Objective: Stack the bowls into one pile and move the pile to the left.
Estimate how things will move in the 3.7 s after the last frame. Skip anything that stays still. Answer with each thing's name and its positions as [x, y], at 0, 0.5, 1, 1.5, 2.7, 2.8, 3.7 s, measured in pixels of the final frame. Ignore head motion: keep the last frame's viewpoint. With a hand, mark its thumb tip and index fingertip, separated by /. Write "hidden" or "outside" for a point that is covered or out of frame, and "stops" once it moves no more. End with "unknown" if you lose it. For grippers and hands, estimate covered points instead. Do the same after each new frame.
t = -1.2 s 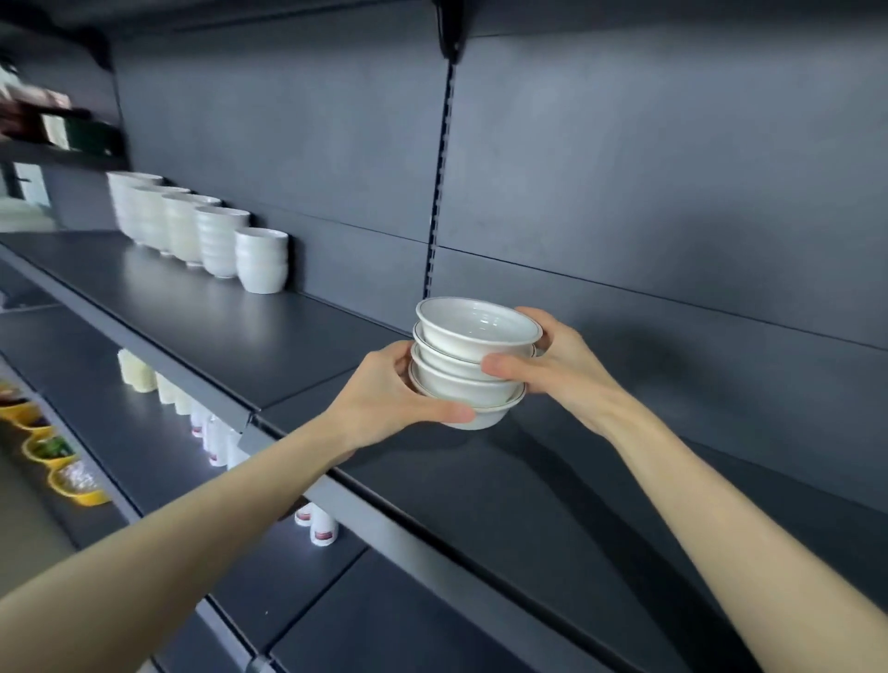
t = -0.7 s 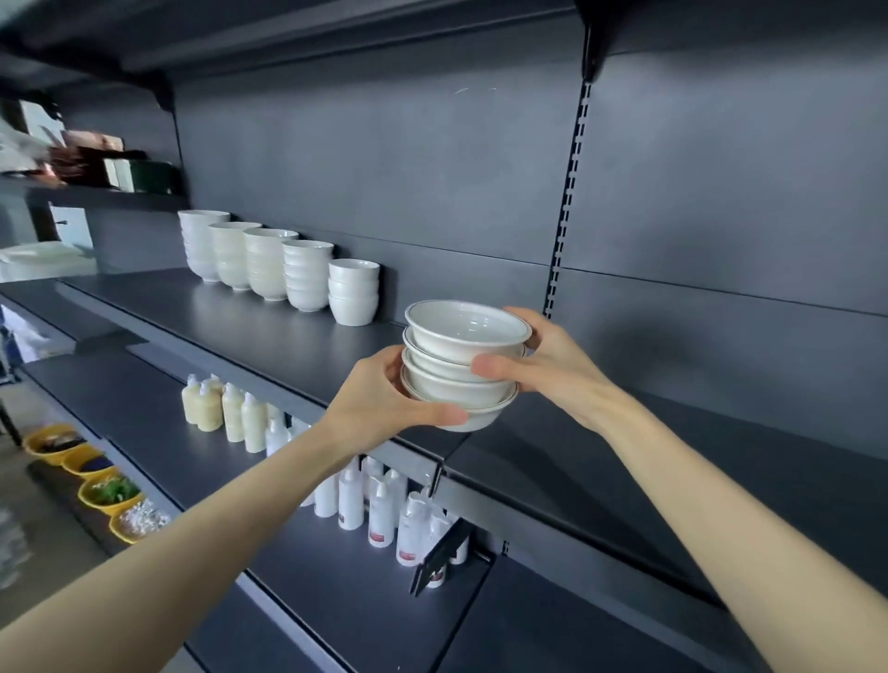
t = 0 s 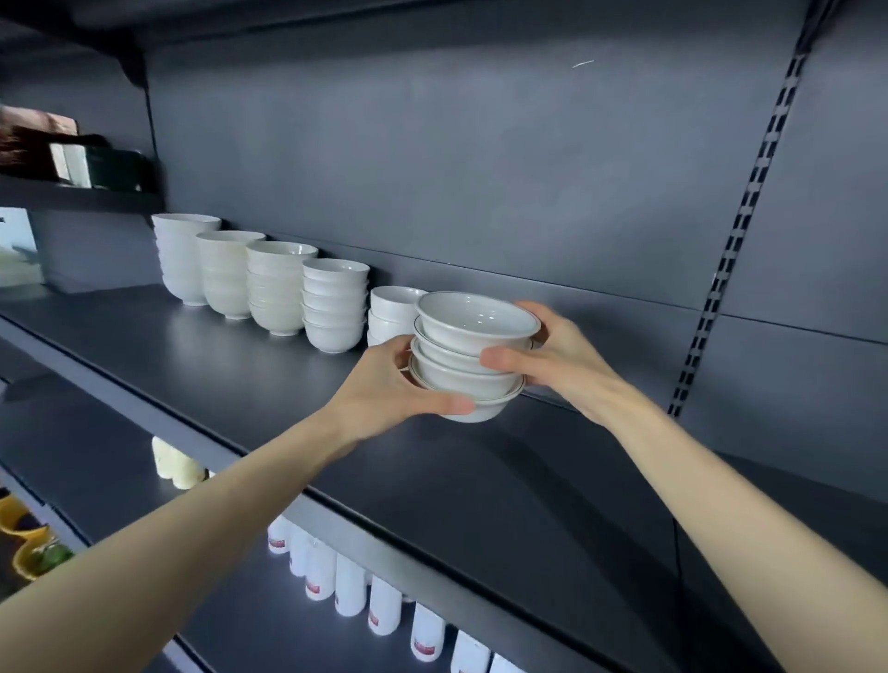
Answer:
stack of small white bowls: [472, 357] [443, 341] [446, 359] [455, 361] [463, 352] stops
left hand: [475, 410]/[458, 351] [432, 379]/[441, 339] [421, 388]/[448, 360] [437, 393]/[452, 358] [442, 376]/[440, 361] stops
right hand: [479, 357]/[490, 313] [448, 342]/[463, 311] [440, 357]/[475, 331] [449, 362]/[484, 334] [464, 357]/[499, 330] stops

